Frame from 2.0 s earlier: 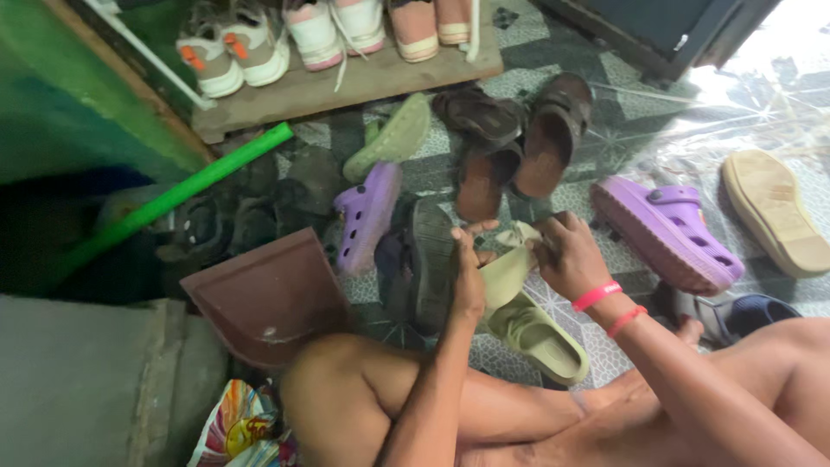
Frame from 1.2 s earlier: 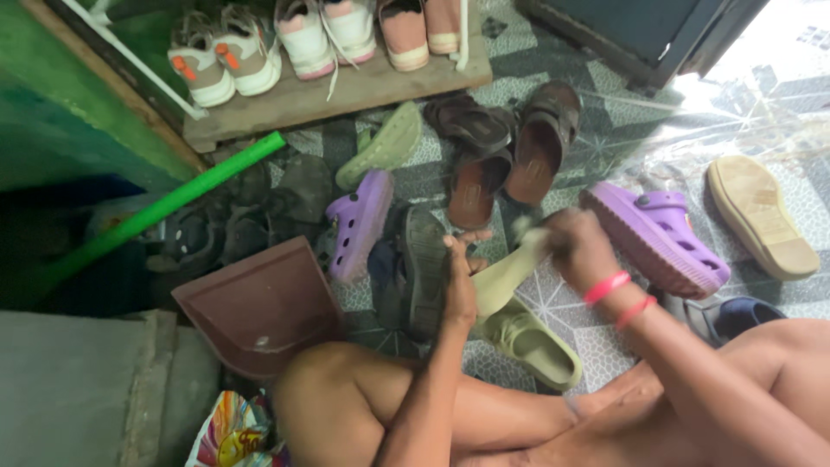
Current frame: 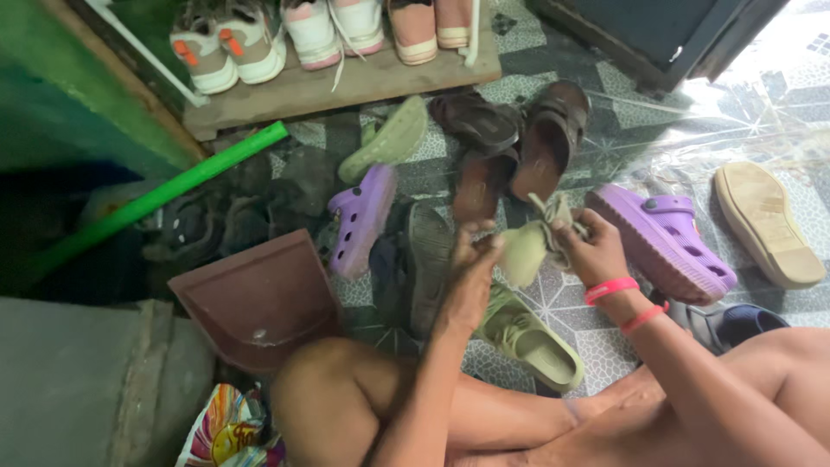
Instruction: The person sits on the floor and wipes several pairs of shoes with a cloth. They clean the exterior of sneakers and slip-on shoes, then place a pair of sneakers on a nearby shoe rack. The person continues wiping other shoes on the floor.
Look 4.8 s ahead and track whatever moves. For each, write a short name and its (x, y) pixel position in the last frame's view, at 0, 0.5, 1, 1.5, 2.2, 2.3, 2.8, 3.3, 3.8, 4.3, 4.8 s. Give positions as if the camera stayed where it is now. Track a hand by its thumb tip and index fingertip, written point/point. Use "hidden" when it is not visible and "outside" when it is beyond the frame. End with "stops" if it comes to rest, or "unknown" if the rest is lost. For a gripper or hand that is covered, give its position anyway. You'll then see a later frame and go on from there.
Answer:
beige wiping cloth: (558, 223) (518, 228) (549, 228) (552, 213) (527, 250) (544, 232) (533, 244) (559, 223) (539, 265) (542, 276) (530, 288)
olive slip-on shoe: (521, 253) (520, 240) (492, 238) (491, 266) (524, 288) (541, 281) (542, 253) (547, 266) (554, 256) stops
left hand: (500, 242)/(494, 225) (523, 249)/(523, 227) (447, 244)/(446, 227) (447, 237)/(445, 227) (514, 257)/(511, 251) (538, 272)/(530, 254) (540, 299)/(513, 267) (534, 301)/(516, 264) (539, 304)/(514, 267) (536, 305)/(509, 265) (537, 302)/(507, 261)
right hand: (561, 220)/(564, 214) (547, 244)/(540, 230) (560, 241)/(549, 229) (569, 228)/(555, 208) (554, 259)/(540, 250) (567, 242)/(561, 225) (547, 265)/(548, 240) (583, 232)/(573, 222) (549, 270)/(546, 259) (542, 295)/(523, 284) (539, 296)/(527, 278)

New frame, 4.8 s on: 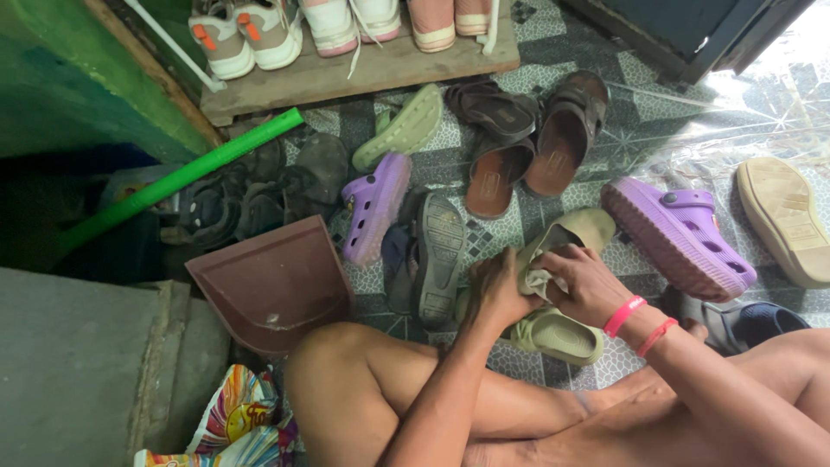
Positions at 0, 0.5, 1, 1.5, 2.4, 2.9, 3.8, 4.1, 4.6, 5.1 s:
beige wiping cloth: (539, 280) (549, 262) (535, 264) (547, 255) (598, 220) (571, 223) (594, 231) (550, 273) (556, 233) (568, 236)
olive slip-on shoe: (564, 246) (559, 244) (560, 247) (560, 243) (547, 248) (554, 241) (566, 244) (562, 242) (560, 245) (559, 248)
left hand: (546, 295)/(517, 253) (543, 294)/(519, 252) (537, 288)/(508, 244) (539, 290)/(515, 251) (530, 285)/(506, 244) (536, 286)/(519, 251) (533, 288)/(536, 253) (536, 292)/(520, 248) stops
right hand: (549, 288)/(537, 270) (556, 278)/(567, 243) (547, 302)/(538, 260) (550, 288)/(561, 229) (623, 197)/(606, 209) (546, 268)/(559, 242) (554, 263)/(567, 254) (562, 273)/(557, 275) (556, 267)/(554, 244) (560, 281)/(569, 276)

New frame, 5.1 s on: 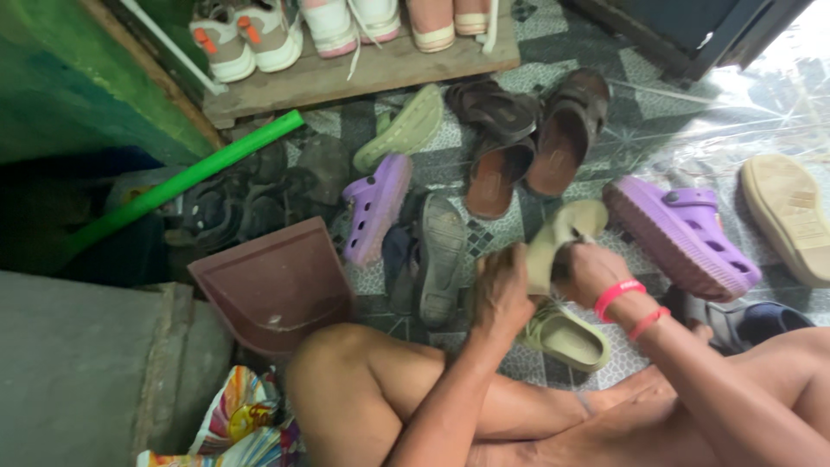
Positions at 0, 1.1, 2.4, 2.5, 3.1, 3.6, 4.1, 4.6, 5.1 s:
beige wiping cloth: (571, 231) (558, 207) (546, 242) (566, 259) (530, 228) (518, 229) stops
olive slip-on shoe: (560, 244) (537, 251) (572, 218) (569, 219) (580, 213) stops
left hand: (540, 287)/(526, 248) (541, 277)/(512, 246) (539, 247)/(531, 234) (551, 252)/(546, 239) (575, 247)/(568, 230) (584, 267)/(566, 224) (578, 276)/(569, 234) (602, 278)/(573, 226) (606, 278)/(578, 225)
right hand: (562, 276)/(571, 272) (560, 252)/(550, 233) (574, 232)/(598, 210) (575, 231)/(595, 210) (580, 231)/(591, 213) (580, 232)/(592, 207) (581, 231)/(595, 201) stops

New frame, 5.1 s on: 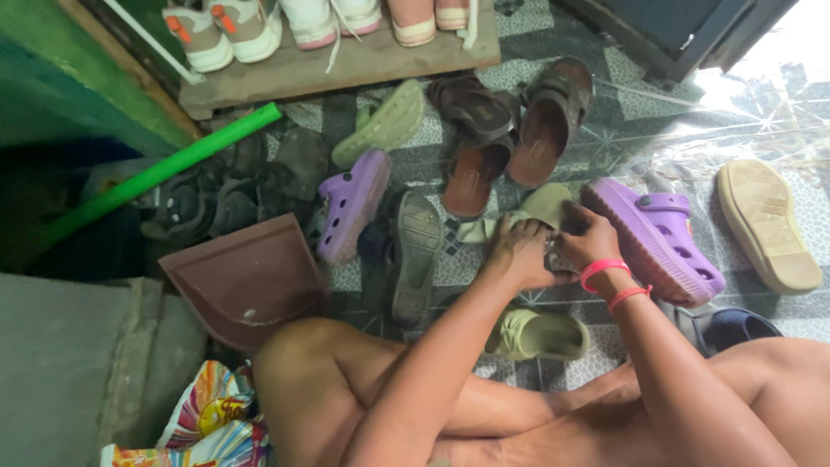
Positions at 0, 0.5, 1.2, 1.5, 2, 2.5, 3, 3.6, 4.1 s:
beige wiping cloth: (490, 230) (485, 241) (546, 250) (588, 236) (548, 259) (540, 271) (526, 266) (530, 286) (533, 305)
olive slip-on shoe: (539, 218) (519, 238) (504, 238) stops
olive slip-on shoe: (768, 227) (768, 227) (768, 227) (768, 227) (768, 227) (768, 227) (747, 205) (630, 174) (516, 229)
purple clog with charms: (655, 241) (655, 241) (655, 241) (655, 241) (655, 241) (594, 260) (587, 263) (587, 263) (621, 238)
left hand: (575, 284)/(550, 231) (469, 236)/(471, 226) (504, 283)/(502, 256) (510, 280)/(503, 266) (539, 290)/(541, 255) (528, 287)/(539, 264) (506, 277)/(514, 271) (521, 275)/(514, 275) (511, 264)/(499, 247)
right hand: (556, 235)/(566, 204) (548, 235)/(557, 209) (575, 221)/(567, 213) (626, 197)/(646, 186) (583, 238)/(583, 218) (583, 242)/(631, 240) (714, 246)/(786, 219) (648, 202)/(653, 191) (572, 254)/(578, 226)

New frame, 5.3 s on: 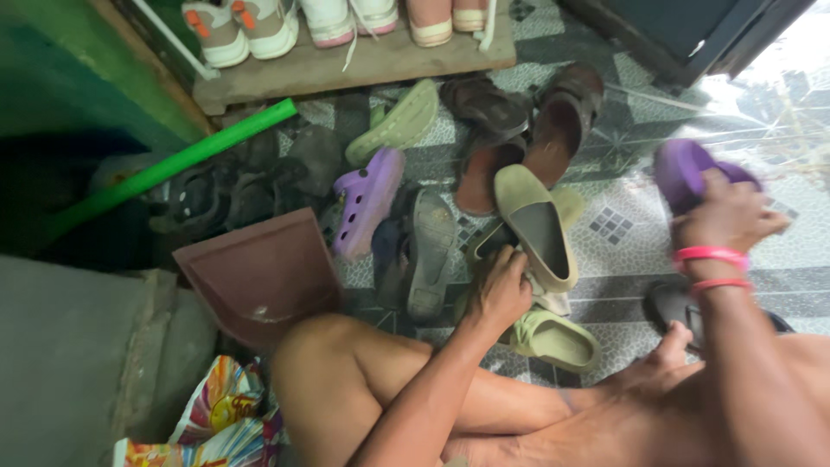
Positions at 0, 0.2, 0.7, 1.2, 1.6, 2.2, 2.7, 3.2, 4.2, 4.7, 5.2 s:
beige wiping cloth: (551, 301) (551, 301) (609, 255) (539, 251) (589, 285) (585, 219) (559, 232) (557, 231) (562, 231) (563, 235) (555, 238)
olive slip-on shoe: (536, 227) (538, 225) (533, 219) (560, 216) (579, 236) (562, 261) (572, 241) (573, 241) (572, 244) (570, 242) (566, 239)
purple clog with charms: (707, 185) (674, 224) stops
left hand: (523, 277)/(524, 263) (525, 272)/(526, 268) (539, 257)/(537, 236) (547, 309)/(547, 295) (559, 297)/(553, 271) (546, 311)/(545, 291) (539, 308)/(541, 302) (539, 309)/(538, 298) (542, 313)/(540, 297) stops
right hand: (689, 207)/(701, 184) (615, 221)/(631, 192) (640, 197)/(620, 188) (556, 256)/(558, 228) (592, 264)/(596, 246) (597, 226)/(605, 207) (559, 269)/(565, 242) (562, 270)/(559, 252) (557, 272)/(568, 253) (552, 276)/(563, 251) (557, 279)/(558, 259)

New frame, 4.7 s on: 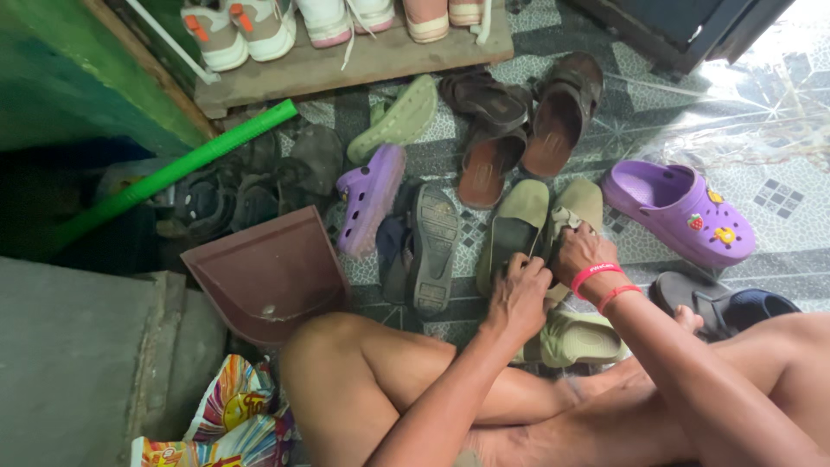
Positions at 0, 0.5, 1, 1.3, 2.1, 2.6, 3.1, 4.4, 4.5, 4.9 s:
beige wiping cloth: (564, 226) (556, 229) (568, 232) (558, 223) (554, 225) (570, 240) (566, 234) (573, 230) (576, 230) (578, 250)
left hand: (547, 303)/(546, 286) (550, 303)/(546, 288) (542, 296)/(543, 284) (551, 296)/(546, 283) (553, 295)/(547, 279) (551, 295)/(549, 278) (570, 266)/(568, 251) (563, 239)/(560, 229) (566, 237)/(562, 225) (566, 249)/(570, 244)
right hand: (554, 266)/(565, 242) (559, 269)/(560, 250) (558, 263)/(568, 261) (558, 261)/(563, 240) (552, 253)/(562, 231) (577, 228)/(588, 210) (580, 225)/(600, 201) (587, 226)/(588, 221) (590, 225)/(590, 216) (584, 226)/(584, 201)

